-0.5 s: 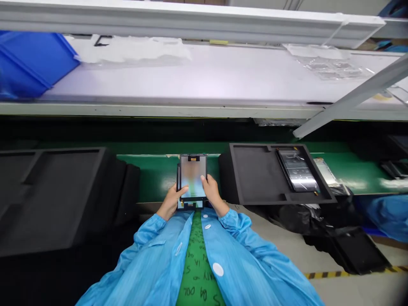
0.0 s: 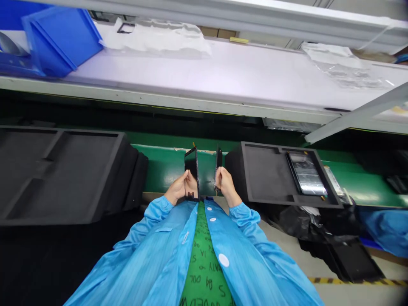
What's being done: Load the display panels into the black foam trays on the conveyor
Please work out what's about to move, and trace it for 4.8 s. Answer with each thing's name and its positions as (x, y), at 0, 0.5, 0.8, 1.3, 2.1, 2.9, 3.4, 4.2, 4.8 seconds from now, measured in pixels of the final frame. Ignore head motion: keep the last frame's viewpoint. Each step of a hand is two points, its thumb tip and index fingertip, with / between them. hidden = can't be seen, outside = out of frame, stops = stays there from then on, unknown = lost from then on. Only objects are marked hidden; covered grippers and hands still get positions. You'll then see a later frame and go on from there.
silver-backed display panel: (200, 184) (201, 173) (206, 178) (233, 182) (261, 173) (262, 170) (262, 165) stops
silver-backed display panel: (206, 172) (209, 172) (212, 180) hidden hidden hidden hidden hidden hidden

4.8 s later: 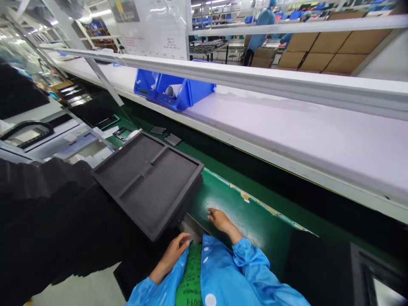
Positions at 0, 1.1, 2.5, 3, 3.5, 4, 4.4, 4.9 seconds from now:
glossy black display panel: (173, 139) (173, 139) (180, 138) (211, 156) outside hidden hidden hidden
left hand: (191, 241)/(191, 238) (155, 175)/(145, 160) (159, 178)/(148, 159) (156, 178)/(146, 163) (216, 290)/(219, 252) outside outside outside
right hand: (209, 216)/(208, 209) (216, 207)/(213, 203) (186, 145)/(186, 144) (227, 170)/(225, 167) outside/(274, 304) outside unknown

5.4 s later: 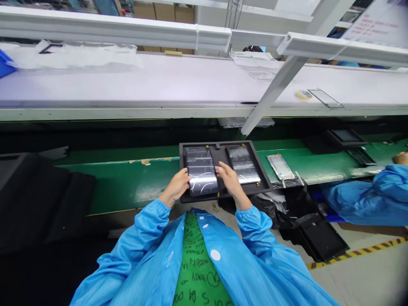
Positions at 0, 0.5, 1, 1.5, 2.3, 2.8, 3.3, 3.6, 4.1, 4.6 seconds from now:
glossy black display panel: (201, 170) (202, 166) (202, 168) (202, 168) (168, 182) (168, 182) hidden hidden hidden hidden
black foam tray: (10, 174) (10, 174) (10, 174) (10, 174) outside outside (168, 195) (225, 169) (223, 167) (220, 167)
left hand: (194, 177)/(195, 170) (193, 169)/(190, 158) (197, 171)/(192, 162) (203, 177)/(196, 166) outside (60, 265)/(40, 262) (113, 196)/(113, 185) (182, 172)/(182, 165) (184, 177)/(184, 168) (179, 177)/(178, 169)
right hand: (219, 168)/(217, 161) (211, 166)/(209, 160) (212, 168)/(211, 162) (213, 168)/(213, 162) (149, 210)/(147, 204) (59, 240)/(100, 187) (226, 202)/(232, 180) (267, 177)/(266, 164) (261, 170)/(261, 162) (265, 168)/(272, 161)

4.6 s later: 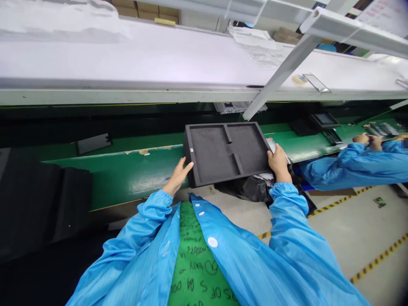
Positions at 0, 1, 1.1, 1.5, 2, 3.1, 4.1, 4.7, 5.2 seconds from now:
glossy black display panel: (94, 144) (103, 136) (104, 135) (107, 130) (63, 161) (54, 202) (46, 195) (58, 189) (71, 190)
left hand: (190, 164)/(187, 157) (106, 200)/(117, 200) (106, 197)/(118, 197) (112, 184)/(120, 184) (72, 179)/(82, 173) (69, 206)/(84, 198) (69, 203)/(78, 194) (72, 199)/(80, 190) (75, 199)/(83, 190)
right hand: (268, 151)/(274, 144) (119, 140)/(114, 138) (119, 138)/(114, 137) (120, 129)/(118, 129) (97, 161)/(102, 160) (104, 194)/(112, 191) (90, 220)/(95, 220) (83, 225)/(89, 226) (122, 192)/(124, 194)

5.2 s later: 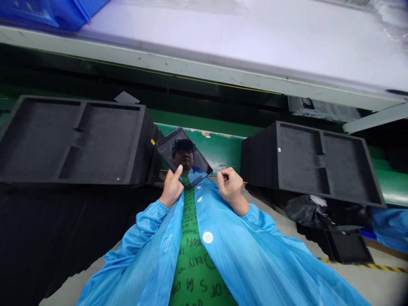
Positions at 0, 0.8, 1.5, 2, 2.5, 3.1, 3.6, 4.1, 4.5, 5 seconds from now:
glossy black display panel: (184, 158) (191, 155) (190, 153) (184, 147) (193, 159) (282, 235) (369, 235) (335, 190) hidden hidden
silver-backed display panel: (126, 99) (126, 99) (137, 94) (149, 110) (189, 163) (326, 225) outside (358, 174) (353, 172) (343, 175)
left hand: (181, 165)/(180, 159) (187, 157)/(188, 156) (190, 156)/(190, 159) (181, 148)/(186, 150) (188, 158)/(196, 164) (282, 211)/(274, 198) (386, 222)/(355, 197) (347, 185)/(337, 170) (348, 188)/(337, 172) (397, 240)/(388, 237)
right hand: (220, 174)/(220, 177) (208, 131)/(207, 128) (148, 112)/(146, 105) unknown

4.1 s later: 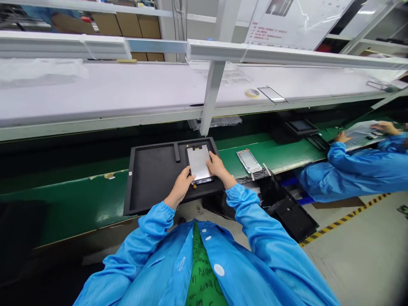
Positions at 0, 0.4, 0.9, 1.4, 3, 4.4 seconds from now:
thin white-framed panel: (249, 162) (249, 162) (249, 162) (249, 162) (253, 161) (272, 209)
left hand: (195, 175)/(193, 164) (196, 177)/(193, 166) (220, 210)/(225, 208) (255, 207)/(248, 208) (256, 199)/(249, 199) (267, 218)/(267, 209)
right hand: (205, 160)/(207, 151) (203, 168)/(204, 159) (249, 185)/(250, 179) (247, 172)/(249, 164) (264, 164)/(260, 157) (259, 214)/(257, 213)

